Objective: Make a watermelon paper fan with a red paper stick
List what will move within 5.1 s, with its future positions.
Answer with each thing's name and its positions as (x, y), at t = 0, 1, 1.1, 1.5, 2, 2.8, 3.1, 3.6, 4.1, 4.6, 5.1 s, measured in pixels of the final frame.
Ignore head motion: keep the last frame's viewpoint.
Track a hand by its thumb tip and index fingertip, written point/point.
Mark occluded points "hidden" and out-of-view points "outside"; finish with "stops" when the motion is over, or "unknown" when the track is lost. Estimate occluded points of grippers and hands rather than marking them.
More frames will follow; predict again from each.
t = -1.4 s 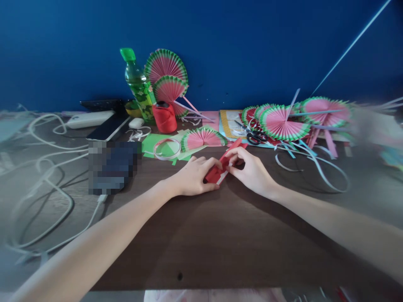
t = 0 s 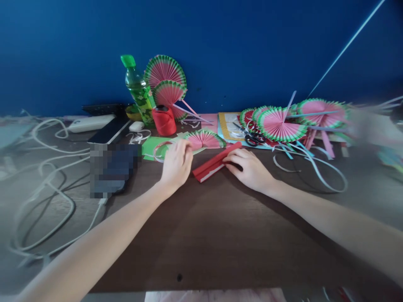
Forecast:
red folded paper: (216, 162) (218, 161) (220, 160) (232, 155) (225, 157) (225, 157) (224, 157) (225, 157) (224, 158) stops
white tape roll: (164, 152) (174, 144) (189, 145) (215, 152) (218, 160) (222, 162) (220, 161) (205, 151) (204, 151) (204, 149) (175, 147)
short white tape strip: hidden hidden hidden hidden hidden hidden hidden hidden hidden (212, 160) (226, 172)
left hand: (189, 150)/(193, 148) (179, 135)/(177, 145) (182, 132)/(187, 146) (220, 168)/(222, 151) (226, 179)/(221, 182) (225, 183)/(224, 187) (224, 181)/(223, 185) (210, 164)/(209, 173) (207, 161)/(211, 167) (205, 158)/(204, 169) (182, 148)/(181, 157)
right hand: (227, 164)/(223, 164) (233, 162)/(223, 157) (232, 166)/(221, 155) (233, 169)/(230, 147) (226, 171)/(224, 147) (237, 163)/(228, 149) (236, 162)/(231, 151) (239, 157)/(240, 157) (240, 157)/(242, 158) (232, 182)/(232, 187) (235, 162)/(241, 164)

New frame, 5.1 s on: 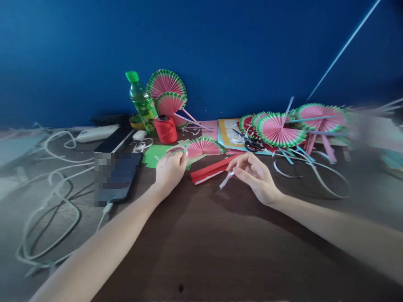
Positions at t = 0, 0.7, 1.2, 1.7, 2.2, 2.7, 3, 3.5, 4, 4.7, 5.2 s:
short white tape strip: (226, 180) (239, 157) (227, 166) (224, 167) (224, 167) (226, 167) stops
left hand: (184, 155)/(183, 164) (221, 187)/(219, 179) (217, 182)/(214, 182) (218, 182)/(215, 183) (219, 181)/(214, 186) (224, 188)/(225, 178) (222, 186)/(224, 178) stops
right hand: (235, 169)/(241, 171) (240, 151)/(252, 148) (227, 161)/(238, 156) (225, 161)/(235, 159) (226, 162)/(235, 160) (225, 164)/(234, 160) (232, 155)/(234, 159) (232, 158)/(234, 161) (233, 158)/(235, 162) (236, 155)/(237, 156) (231, 156)/(237, 160)

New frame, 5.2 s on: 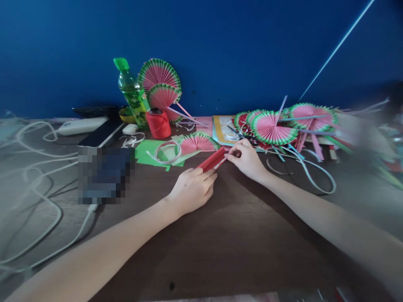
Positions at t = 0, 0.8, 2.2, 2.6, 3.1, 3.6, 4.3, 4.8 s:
red folded paper: (207, 164) (208, 154) (206, 176) (205, 177) (205, 177) (202, 176) stops
short white tape strip: (220, 163) (219, 155) hidden hidden hidden hidden (214, 156) (217, 156)
left hand: (213, 183)/(218, 177) (203, 167)/(209, 164) (214, 177)/(216, 170) (213, 180)/(215, 174) (214, 180)/(216, 174) (210, 178)/(213, 173) (209, 172)/(209, 166) (212, 171)/(212, 165)
right hand: (224, 153)/(230, 157) (231, 145)/(236, 148) (218, 170)/(216, 174) (217, 172)/(217, 177) (218, 171)/(216, 176) (245, 137)/(246, 139) (252, 145)/(248, 146) (240, 142)/(234, 141)

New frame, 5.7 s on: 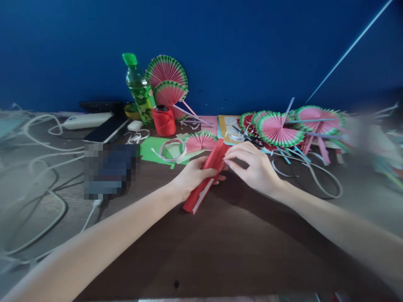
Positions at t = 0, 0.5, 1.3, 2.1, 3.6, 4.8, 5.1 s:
white tape backing strip: (201, 198) (201, 198) (202, 199) (203, 200) (205, 200) (207, 198) (213, 192)
left hand: (221, 173)/(224, 162) (225, 173)/(225, 165) (223, 172)/(226, 163) (222, 172)/(225, 164) (225, 175)/(228, 167) (213, 166)/(214, 162) (214, 161)/(211, 160)
right hand: (229, 161)/(225, 164) (227, 162)/(227, 168) (229, 161)/(226, 166) (231, 161)/(228, 165) (231, 162)/(228, 169) (268, 133)/(262, 139) (224, 166)/(229, 166)

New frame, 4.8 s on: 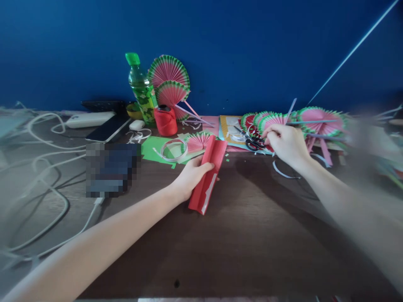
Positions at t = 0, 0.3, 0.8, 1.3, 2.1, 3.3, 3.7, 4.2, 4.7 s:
white tape backing strip: (208, 198) (215, 192) (222, 194) (224, 194) (222, 197) (223, 196) (224, 193) (223, 193) (230, 179)
left hand: (214, 166)/(215, 162) (215, 161)/(212, 160) (219, 172)/(217, 164) (217, 173)/(216, 167) (218, 172)/(217, 166) (219, 171)/(217, 166) (220, 168)/(217, 163) (218, 171)/(216, 165) (215, 166)/(210, 161)
right hand: (270, 134)/(263, 140) (225, 166)/(231, 166) (221, 175)/(228, 168) (221, 176)/(224, 171) (221, 176)/(224, 183) (223, 176)/(224, 182) (225, 175)/(226, 181) (226, 176)/(227, 182) (236, 165)/(236, 170)

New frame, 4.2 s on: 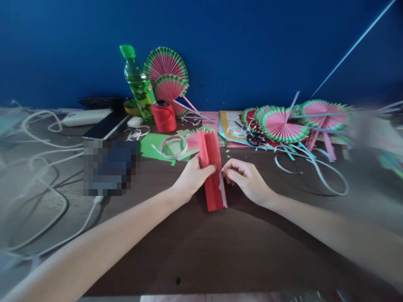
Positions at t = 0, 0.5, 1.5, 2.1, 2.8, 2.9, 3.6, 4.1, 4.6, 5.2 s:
red folded paper: (212, 171) (210, 166) (223, 178) stops
white tape backing strip: (224, 190) (230, 175) (281, 162) (281, 162) (281, 162) (281, 162) (281, 162) (281, 162) (281, 162) hidden
left hand: (218, 167)/(216, 162) (215, 162)/(210, 158) (216, 173)/(217, 169) (204, 174)/(208, 169) (208, 167)/(207, 166) (209, 165)/(206, 165) (206, 162)/(206, 164) (199, 161)/(205, 165) (194, 161)/(200, 164) (195, 162)/(199, 163)
right hand: (226, 173)/(227, 179) (237, 161)/(237, 166) (263, 135)/(263, 141) (231, 171)/(226, 172) (225, 168)/(221, 165) (225, 168)/(221, 166) (226, 164)/(224, 166) (229, 165)/(222, 168) (231, 166)/(235, 166) (240, 166)/(238, 167)

